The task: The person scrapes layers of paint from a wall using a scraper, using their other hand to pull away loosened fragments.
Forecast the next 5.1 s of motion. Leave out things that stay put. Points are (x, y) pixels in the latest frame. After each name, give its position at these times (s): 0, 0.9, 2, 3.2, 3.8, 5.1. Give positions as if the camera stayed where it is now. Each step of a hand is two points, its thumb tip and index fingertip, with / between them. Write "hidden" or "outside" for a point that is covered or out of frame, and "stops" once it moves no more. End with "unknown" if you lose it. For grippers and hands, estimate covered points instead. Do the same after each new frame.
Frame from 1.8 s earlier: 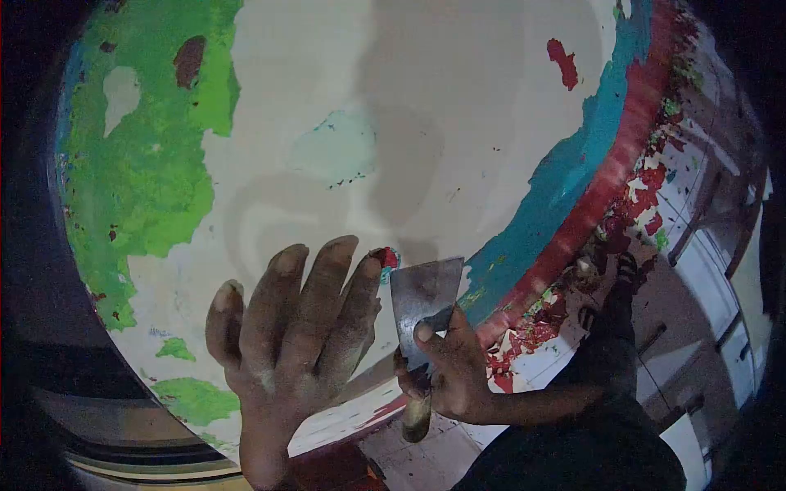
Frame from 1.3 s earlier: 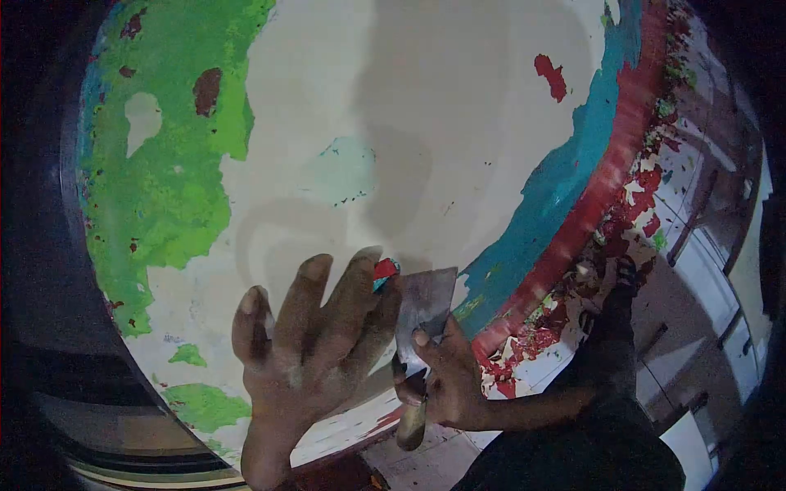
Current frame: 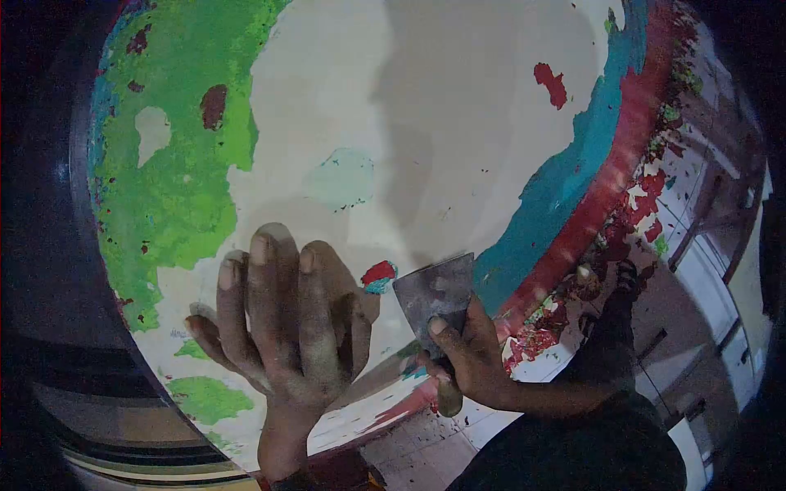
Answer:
metal paint scraper with wooden handle: (440, 324) (453, 316) (457, 305) (452, 296) (453, 305) (431, 332)
left hand: (346, 302)/(309, 253) (353, 295)/(315, 246) (357, 295)/(318, 240) (362, 292)/(323, 240) (334, 301)/(291, 261) (324, 303)/(311, 262)
right hand: (431, 323)/(433, 297) (445, 314)/(447, 299) (451, 305)/(453, 281) (448, 303)/(451, 279) (444, 308)/(451, 287) (423, 324)/(424, 309)

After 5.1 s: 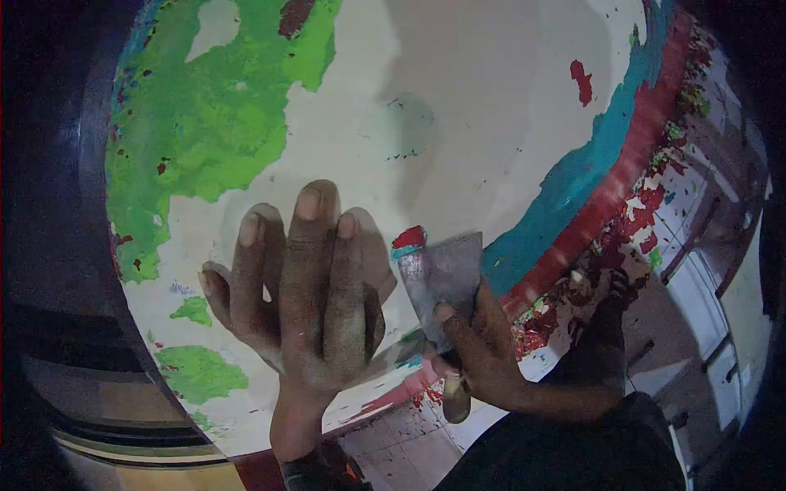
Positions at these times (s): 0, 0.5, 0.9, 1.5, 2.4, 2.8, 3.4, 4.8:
metal paint scraper with wooden handle: (447, 312) (446, 311) (441, 321) (438, 317) (448, 337) (452, 331) (458, 309) (463, 299)
left hand: (350, 267)/(343, 220) (344, 263)/(346, 218) (348, 266)/(347, 223) (428, 362)/(395, 327) (429, 296)/(413, 312) (437, 286)/(425, 308) (441, 275)/(429, 300) (433, 269)/(430, 289)
right hand: (442, 302)/(440, 289) (441, 300)/(444, 282) (435, 311)/(437, 297) (437, 313)/(433, 296) (450, 307)/(435, 290) (458, 301)/(446, 284) (466, 290)/(454, 271) (464, 292)/(459, 266)

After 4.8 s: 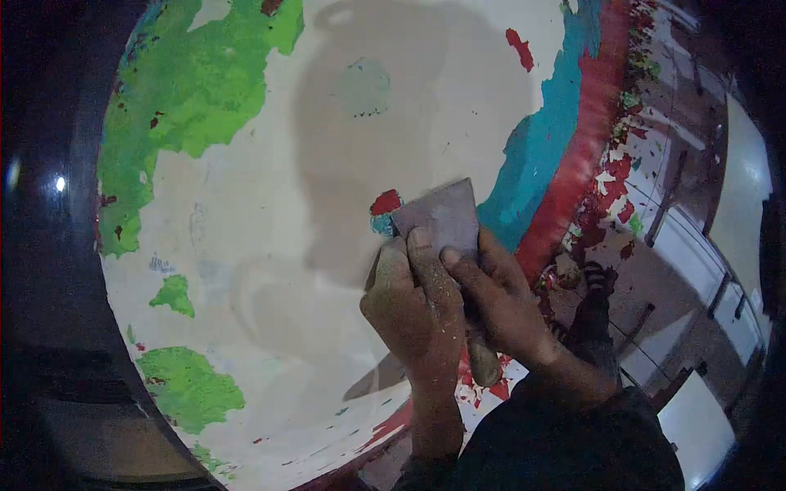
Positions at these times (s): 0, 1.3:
metal paint scraper with wooden handle: (453, 264) (546, 232)
left hand: (416, 234)/(417, 263) (461, 295)/(472, 245)
right hand: (453, 255)/(442, 237) (542, 221)/(531, 202)

